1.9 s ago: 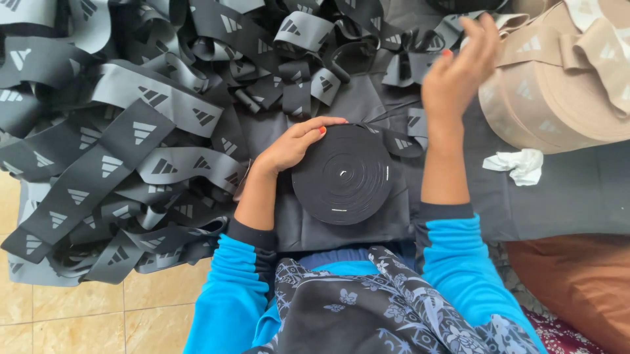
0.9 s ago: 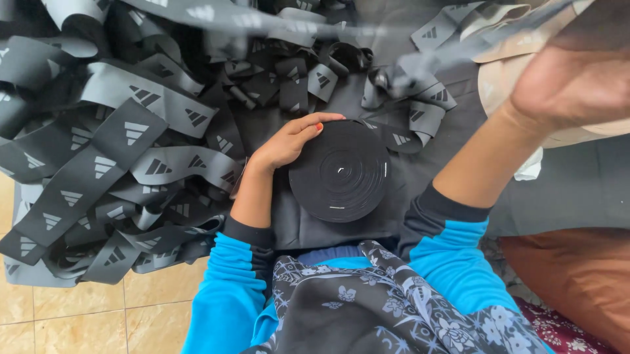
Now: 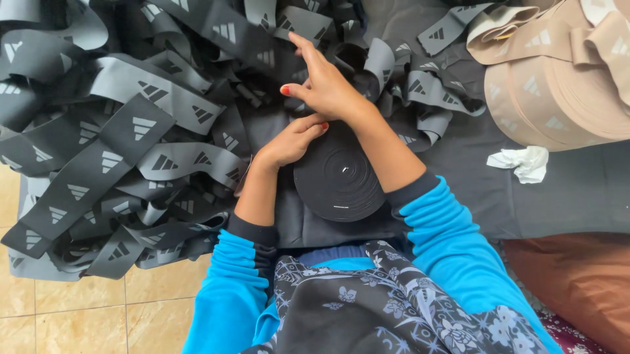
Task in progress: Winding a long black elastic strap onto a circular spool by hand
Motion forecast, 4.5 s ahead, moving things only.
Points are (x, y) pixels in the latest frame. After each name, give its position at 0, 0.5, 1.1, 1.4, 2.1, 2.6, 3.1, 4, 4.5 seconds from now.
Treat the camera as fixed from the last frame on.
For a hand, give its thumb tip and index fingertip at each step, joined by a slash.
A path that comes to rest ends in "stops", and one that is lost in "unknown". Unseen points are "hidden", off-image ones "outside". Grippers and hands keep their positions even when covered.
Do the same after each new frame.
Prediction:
loose black and grey logo strap: (418, 93) (449, 26) (429, 100) stops
right hand: (289, 91)/(294, 36) (485, 38)/(487, 16) (378, 107)/(412, 65) (343, 147)/(368, 103) (342, 161)/(365, 120) (326, 187)/(340, 140) (313, 215)/(316, 165) (338, 182)/(337, 143) (317, 197)/(315, 153)

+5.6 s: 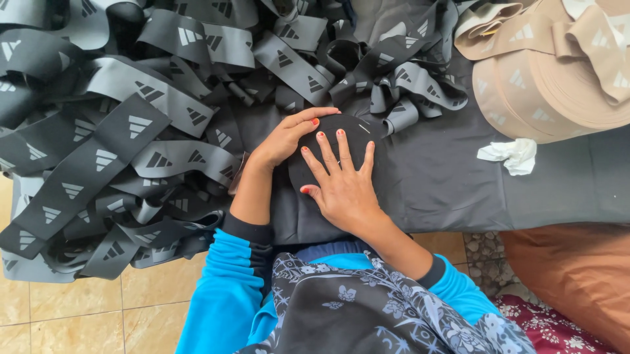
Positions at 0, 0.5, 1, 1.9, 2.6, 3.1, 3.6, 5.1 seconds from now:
loose black and grey logo strap: (413, 90) (413, 90) (413, 90) (413, 90) (413, 90) (424, 87) (436, 89) (460, 102)
right hand: (304, 187)/(304, 148) (310, 200)/(307, 152) (312, 190)/(312, 144) (364, 132)/(367, 118) (482, 106)/(506, 91) (385, 116)/(369, 89) (404, 128)/(406, 112) (490, 126)/(490, 111)

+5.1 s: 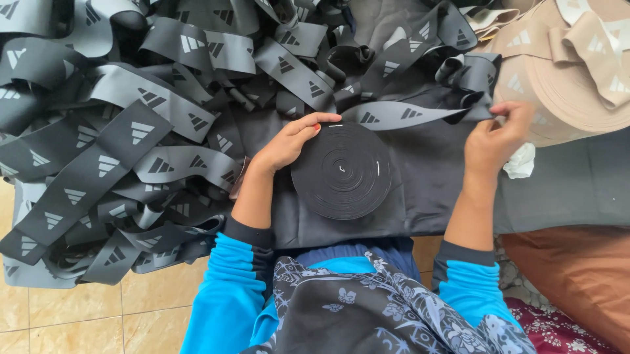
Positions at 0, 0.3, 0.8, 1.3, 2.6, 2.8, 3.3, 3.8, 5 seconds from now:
loose black and grey logo strap: (458, 103) (439, 106) (446, 109) (506, 89) (435, 82) (470, 66) (423, 104) (415, 94) (500, 79)
right hand: (488, 126)/(488, 111) (476, 147)/(463, 146) (445, 124)/(459, 119) (515, 90)/(505, 81) (452, 75)/(457, 67) (488, 70)/(479, 60) (480, 66)/(434, 77) (431, 92)/(436, 50) (551, 36)/(561, 3)

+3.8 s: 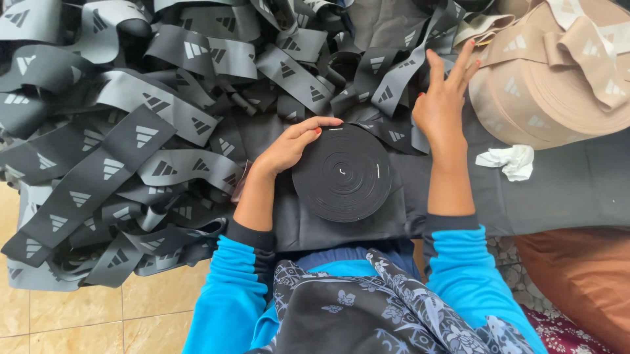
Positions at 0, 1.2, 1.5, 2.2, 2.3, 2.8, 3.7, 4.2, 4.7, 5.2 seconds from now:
loose black and grey logo strap: (413, 98) (496, 84) (443, 95) (441, 111) (441, 116) (438, 120) (428, 117) stops
right hand: (429, 97)/(433, 56) (545, 42)/(554, 10) (480, 84)/(478, 73) (388, 148)/(370, 121) (389, 142)/(374, 129) (400, 158)/(390, 138) (324, 192)/(331, 151) (326, 171)/(334, 125) (318, 162)/(336, 120) (332, 174)/(335, 142)

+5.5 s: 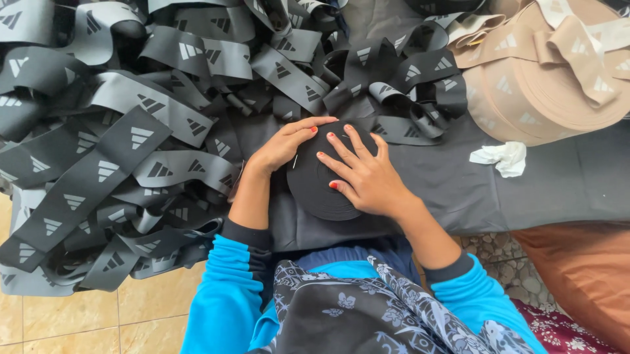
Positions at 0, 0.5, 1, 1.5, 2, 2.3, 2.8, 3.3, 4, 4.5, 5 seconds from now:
right hand: (331, 182)/(320, 152) (312, 166)/(329, 124) (316, 190)/(316, 147) (312, 180)/(318, 137) (312, 193)/(311, 136) (308, 180)/(319, 129) (316, 185)/(327, 144) (318, 178)/(325, 134) (315, 187)/(320, 140) (311, 175)/(325, 131) (319, 191)/(316, 148)

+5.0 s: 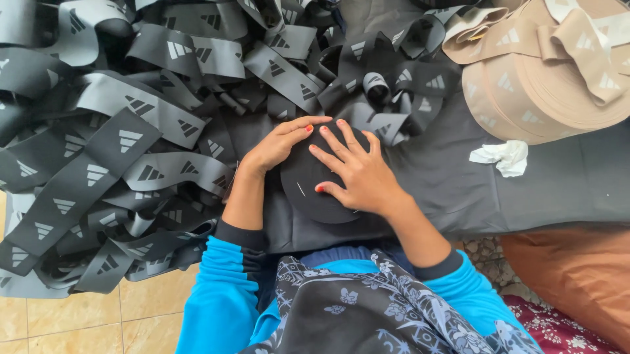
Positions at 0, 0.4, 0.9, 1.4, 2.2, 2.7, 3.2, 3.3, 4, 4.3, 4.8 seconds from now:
loose black and grey logo strap: (402, 110) (402, 110) (405, 108) (474, 91) (398, 127) (415, 126) (410, 114) (413, 116) (392, 109) (392, 109) (391, 80)
right hand: (316, 190)/(312, 147) (335, 164)/(327, 137) (382, 119)/(394, 145) (505, 84)/(511, 68) (374, 127)/(356, 110) (403, 149)/(398, 107) (420, 122)/(420, 101) (412, 122)/(425, 103) (433, 115)/(462, 92) (375, 113)/(390, 75) (416, 83)/(418, 64)

